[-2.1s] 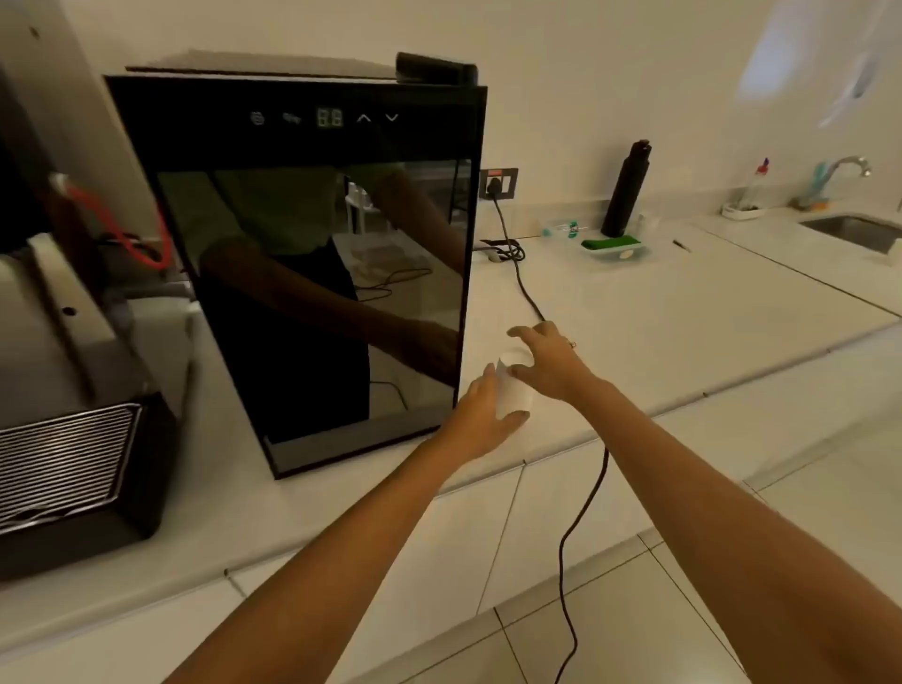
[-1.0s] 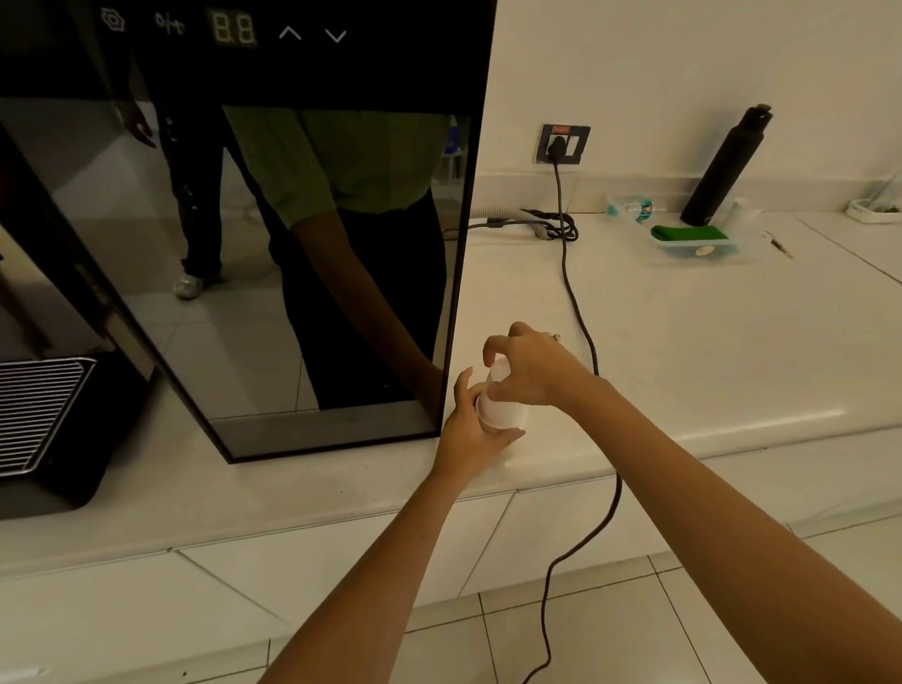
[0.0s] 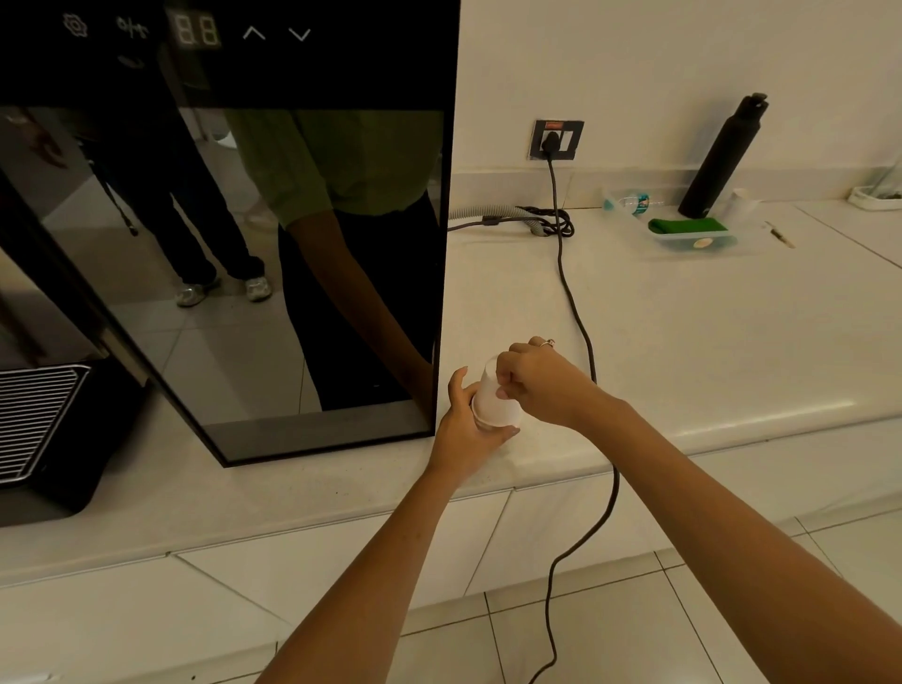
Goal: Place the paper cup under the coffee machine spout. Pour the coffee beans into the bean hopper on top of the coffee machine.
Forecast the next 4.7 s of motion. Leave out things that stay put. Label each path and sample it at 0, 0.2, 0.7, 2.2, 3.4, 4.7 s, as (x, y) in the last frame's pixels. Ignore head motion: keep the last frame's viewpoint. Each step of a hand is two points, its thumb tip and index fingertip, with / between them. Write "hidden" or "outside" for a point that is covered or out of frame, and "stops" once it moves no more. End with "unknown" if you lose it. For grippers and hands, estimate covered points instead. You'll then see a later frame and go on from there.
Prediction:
white paper cup: (496, 394) (503, 367) (525, 301) outside outside outside
left hand: (520, 429)/(468, 368) (520, 429)/(468, 371) (551, 409)/(481, 349) outside outside outside
right hand: (499, 380)/(502, 375) (505, 358)/(510, 350) (564, 302)/(555, 309) outside outside outside

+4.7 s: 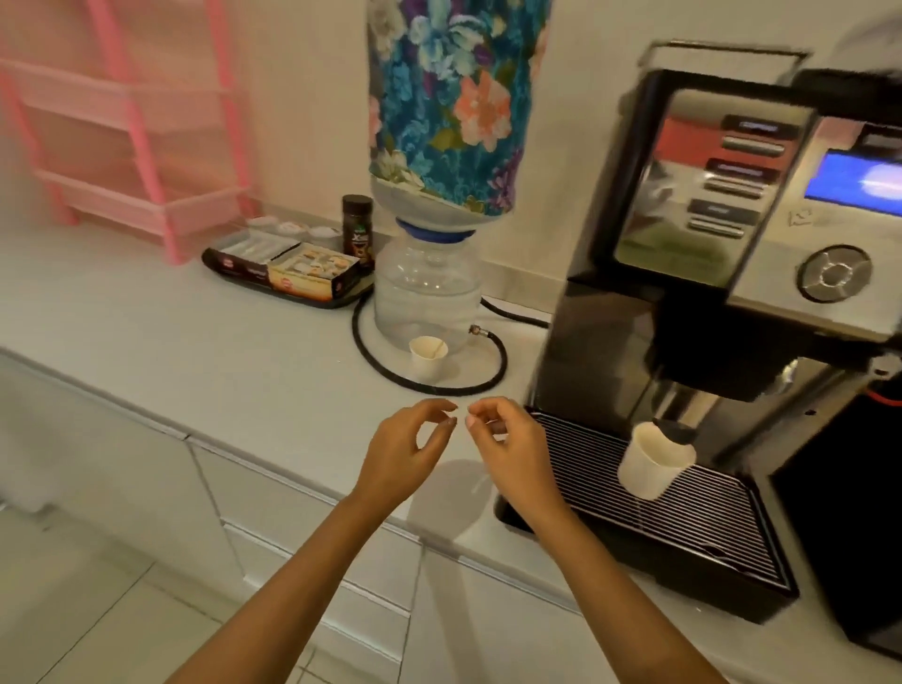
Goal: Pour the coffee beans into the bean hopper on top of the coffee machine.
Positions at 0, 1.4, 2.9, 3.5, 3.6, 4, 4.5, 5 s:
glass jar of coffee beans: (358, 238) (358, 238) (345, 193) (284, 227) (275, 236) (271, 273) (319, 331) (330, 352)
dark brown round jar lid: (357, 205) (357, 205) (349, 151) (283, 171) (275, 178) (267, 205) (299, 249) (317, 288)
left hand: (453, 421)/(457, 407) (299, 193)/(303, 190) (334, 159)/(350, 155) (287, 217)/(286, 192) (279, 224)/(278, 198) (274, 256)/(267, 211) (323, 319)/(318, 277) (334, 345)/(328, 302)
right hand: (471, 418)/(469, 409) (320, 183)/(338, 182) (333, 167)/(367, 149) (255, 185)/(300, 170) (245, 186)/(292, 178) (242, 200)/(287, 200) (290, 263)/(289, 242) (292, 298)/(318, 278)

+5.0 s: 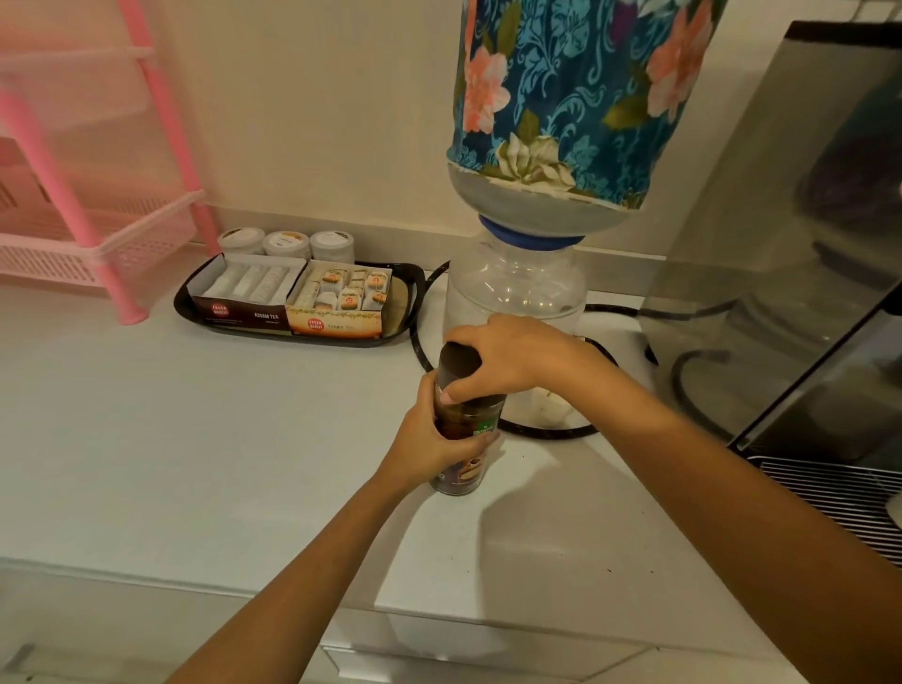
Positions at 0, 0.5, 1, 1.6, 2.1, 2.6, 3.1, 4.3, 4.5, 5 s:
glass jar of coffee beans: (465, 434) (459, 437) (454, 439) (456, 438) (455, 436) (456, 431) (457, 424) (447, 360) stops
dark brown round jar lid: (465, 367) (463, 380) (455, 381) (462, 374) (460, 369) (459, 331) (546, 369) (514, 401) (515, 399) (518, 390)
left hand: (494, 436)/(464, 375) (488, 444)/(458, 371) (481, 444)/(454, 374) (481, 444)/(454, 382) (480, 443)/(453, 378) (480, 445)/(452, 375) (484, 453)/(453, 382) (425, 397)/(446, 313) (429, 396)/(445, 312) (440, 410)/(439, 326)
right hand: (439, 392)/(442, 343) (459, 402)/(419, 363) (466, 409)/(413, 364) (416, 387)/(435, 338) (425, 399)/(422, 340) (451, 372)/(429, 312) (526, 374)/(564, 344) (483, 421)/(528, 370) (483, 418)/(526, 368) (489, 405)/(538, 357)

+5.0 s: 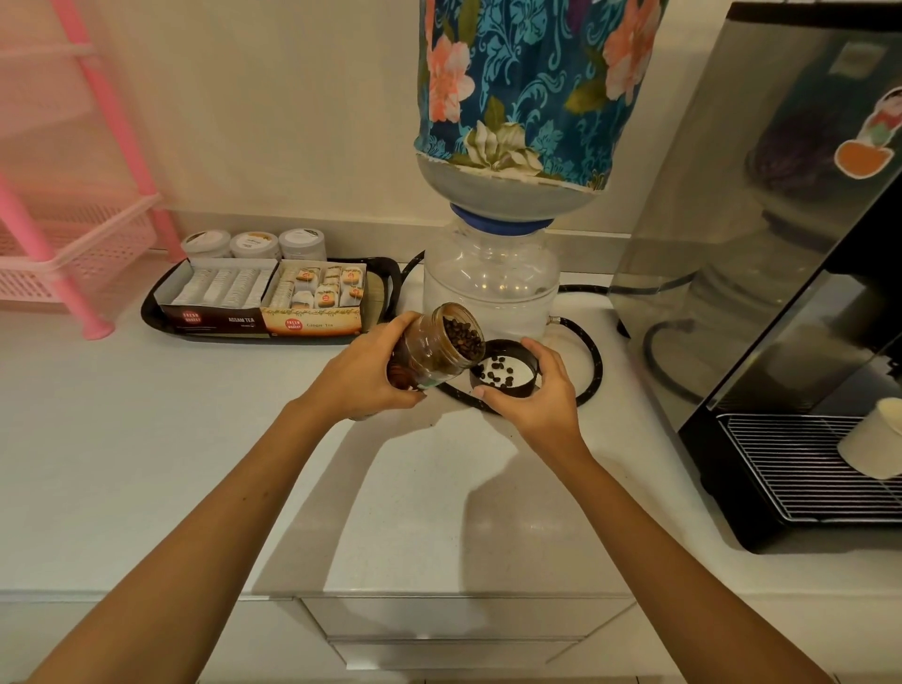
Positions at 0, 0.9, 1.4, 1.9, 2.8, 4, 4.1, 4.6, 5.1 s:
glass jar of coffee beans: (430, 350) (428, 346) (414, 384) (409, 385) (427, 351) (427, 351) (427, 351) hidden hidden
dark brown round jar lid: (503, 371) (499, 373) (499, 385) (503, 391) (636, 287) outside outside outside outside
left hand: (429, 398)/(422, 316) (420, 392)/(419, 310) (440, 408)/(401, 338) (441, 406)/(386, 342) (665, 322)/(632, 256) outside outside outside outside
right hand: (477, 388)/(519, 339) (473, 388)/(515, 343) (473, 400)/(517, 358) (478, 407)/(521, 367) (621, 308)/(641, 254) outside outside outside outside

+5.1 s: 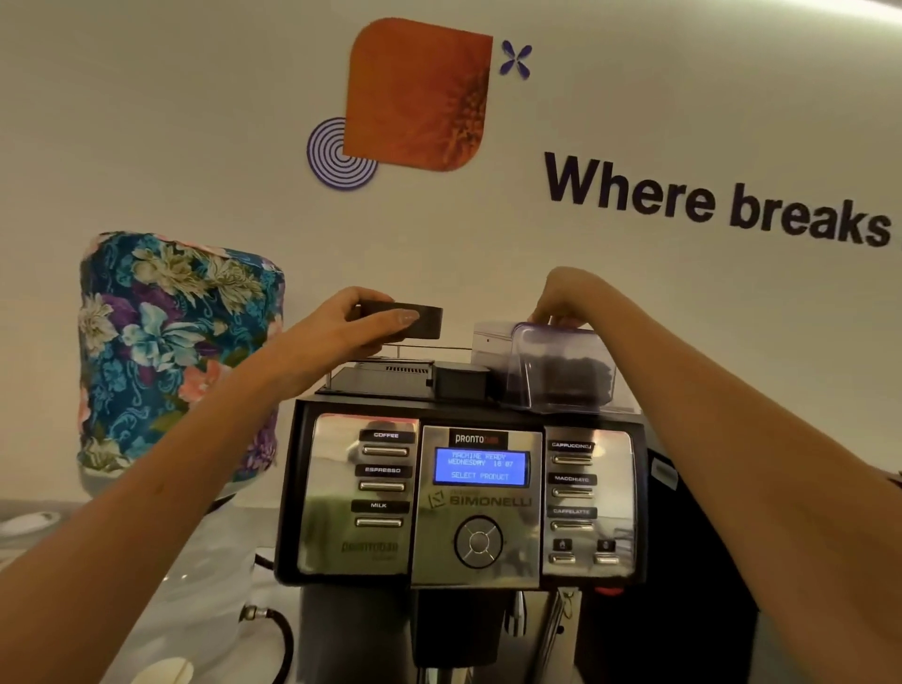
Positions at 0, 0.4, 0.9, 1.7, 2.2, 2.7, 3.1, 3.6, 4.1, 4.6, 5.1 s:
dark brown round jar lid: (399, 320) (404, 320) (402, 318) (401, 317) (347, 307) (324, 319) (327, 315) (353, 276) (482, 269) (571, 301) (558, 299)
clear plastic hopper lid: (545, 327) (549, 329) (551, 327) (552, 319) (461, 292) (423, 354) (419, 347) (402, 348) stops
left hand: (413, 319)/(398, 306) (417, 319)/(400, 304) (409, 317)/(400, 303) (407, 316)/(396, 300) (349, 306)/(341, 291) (326, 318)/(325, 299) (329, 315)/(328, 297) (365, 267)/(355, 263) (465, 232)/(456, 251) (551, 345)/(539, 316) (551, 348)/(538, 317)
right hand: (531, 323)/(550, 323) (539, 328)/(542, 327) (535, 327)/(536, 324) (540, 318)/(521, 316) (443, 286)/(429, 285) (402, 343)/(389, 345) (401, 343)/(385, 344) (378, 216)/(379, 270) (470, 254)/(471, 274) (556, 308)/(570, 297) (563, 332)/(539, 274)

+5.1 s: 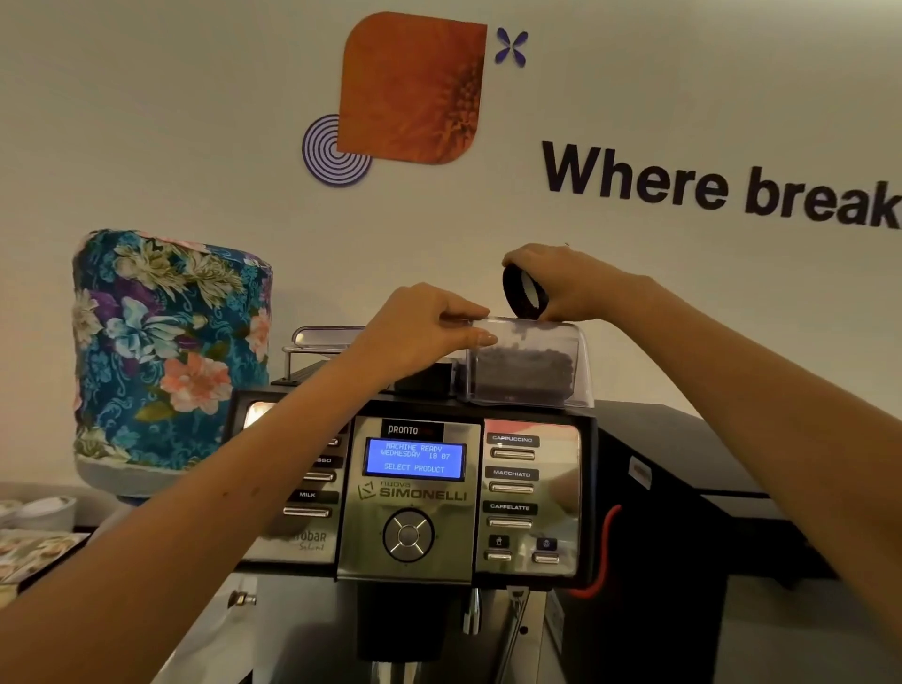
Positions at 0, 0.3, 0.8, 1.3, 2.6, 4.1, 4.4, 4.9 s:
dark brown round jar lid: (524, 289) (511, 288) (519, 276) (474, 246) (263, 311) (347, 299) (372, 308) (378, 310)
clear plastic hopper lid: (338, 338) (338, 338) (338, 338) (338, 338) (386, 340) (503, 292) (515, 309) (511, 321)
left hand: (495, 337)/(489, 307) (493, 337)/(485, 306) (492, 336)/(487, 308) (437, 249)/(421, 269) (267, 313)/(268, 300) (353, 303)/(350, 286) (373, 312)/(374, 297) (381, 314)/(378, 302)
right hand: (529, 323)/(505, 264) (538, 303)/(485, 271) (526, 311)/(504, 246) (456, 236)/(468, 249) (349, 329)/(366, 336) (491, 290)/(467, 286) (500, 300)/(473, 295) (493, 318)/(470, 314)

